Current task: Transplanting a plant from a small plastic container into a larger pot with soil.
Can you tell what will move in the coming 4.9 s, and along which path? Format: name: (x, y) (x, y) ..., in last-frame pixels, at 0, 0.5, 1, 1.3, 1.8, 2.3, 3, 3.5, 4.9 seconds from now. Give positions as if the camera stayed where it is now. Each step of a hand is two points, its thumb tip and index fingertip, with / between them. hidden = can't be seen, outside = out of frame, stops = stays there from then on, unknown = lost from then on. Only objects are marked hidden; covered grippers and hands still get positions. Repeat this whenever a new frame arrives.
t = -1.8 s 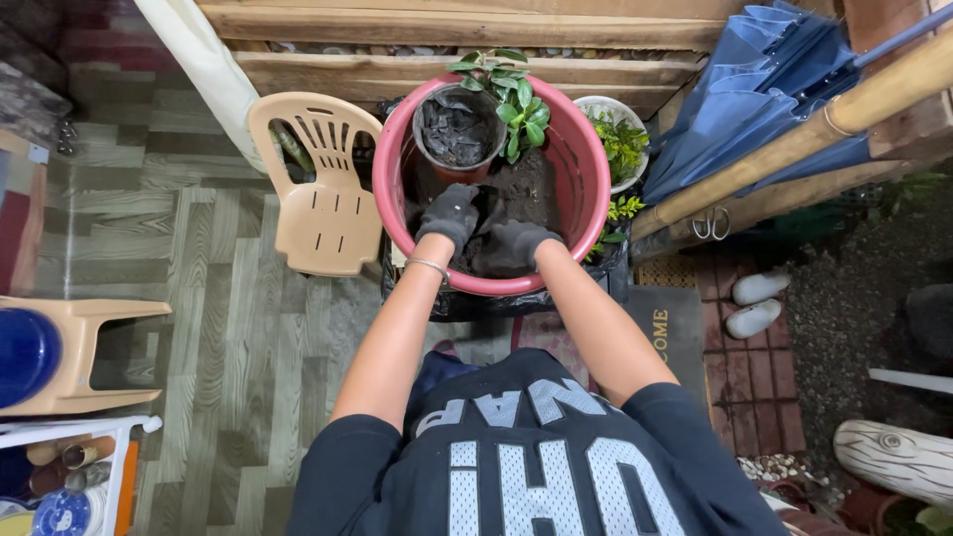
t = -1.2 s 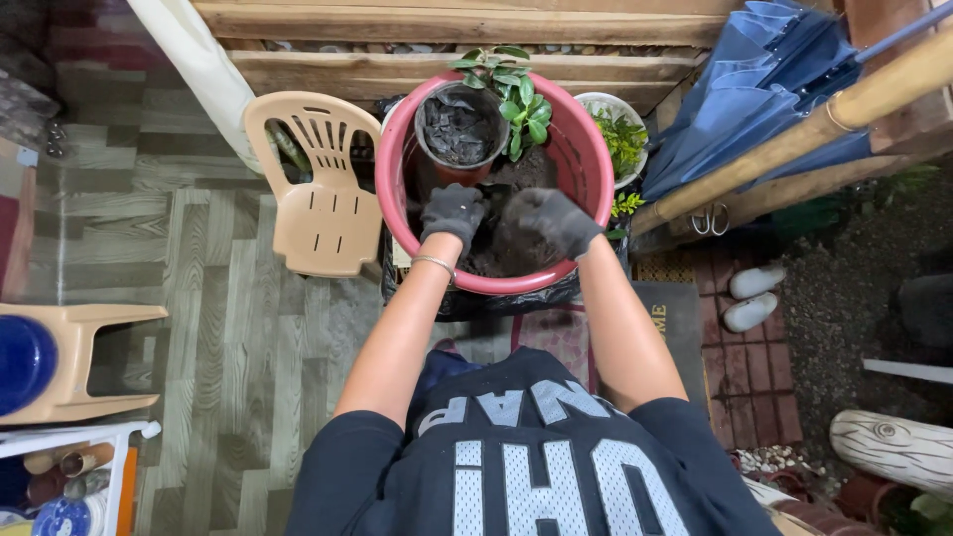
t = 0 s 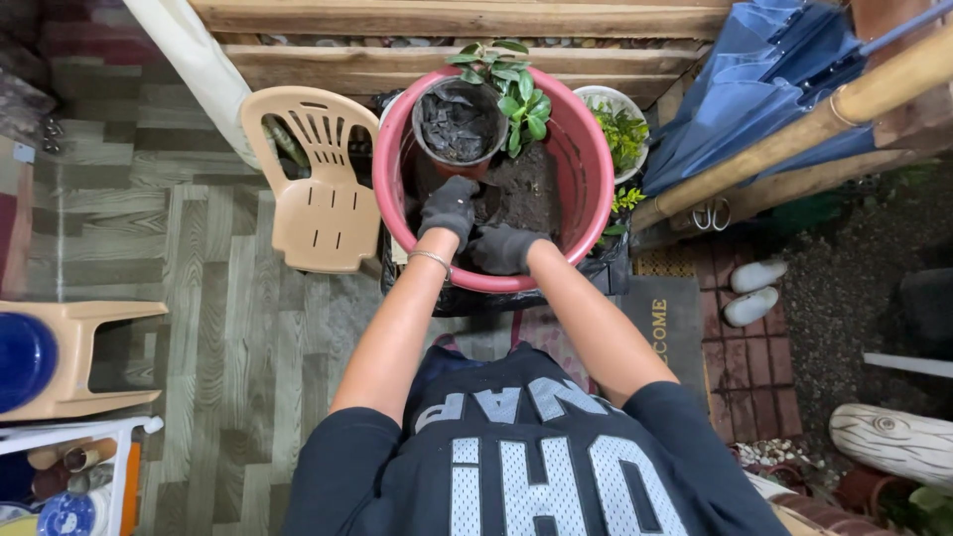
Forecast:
small black plastic nursery bag: (484, 205) (486, 201) (483, 200) (482, 202) (488, 198) (489, 200) (487, 202) (485, 207) (472, 189)
left hand: (466, 195)/(470, 187) (468, 203)/(478, 180) (463, 197)/(468, 177) (462, 200)/(473, 174) (465, 198)/(477, 174) (472, 196)/(482, 179) (454, 185)/(443, 178) (477, 183)/(454, 182) (443, 169)/(477, 165)
right hand: (477, 262)/(462, 254) (505, 230)/(491, 220) (505, 208)/(511, 192) (503, 265)/(492, 250) (494, 200)/(482, 181) (501, 192)/(513, 185) (507, 201)/(512, 189) (500, 203)/(504, 198) (511, 187)/(509, 163)

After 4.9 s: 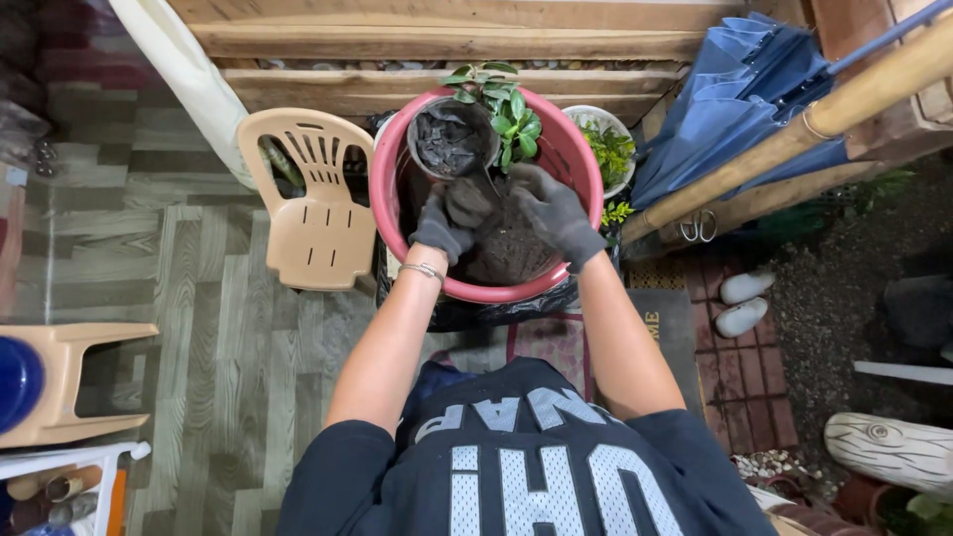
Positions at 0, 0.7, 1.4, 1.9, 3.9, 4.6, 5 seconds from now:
small black plastic nursery bag: (472, 201) (478, 201) (478, 209) (477, 214) (482, 218) (493, 202) (508, 191)
left hand: (444, 182)/(477, 178) (452, 182)/(484, 175) (451, 187)/(474, 179) (449, 192)/(470, 190) (451, 189)/(481, 192) (455, 189)/(482, 190) (471, 190)/(491, 185)
right hand: (511, 197)/(509, 175) (504, 208)/(499, 174) (488, 282)/(476, 279) (529, 221)/(513, 209) (515, 210)/(543, 160) (502, 213)/(525, 155) (481, 214)/(543, 164)

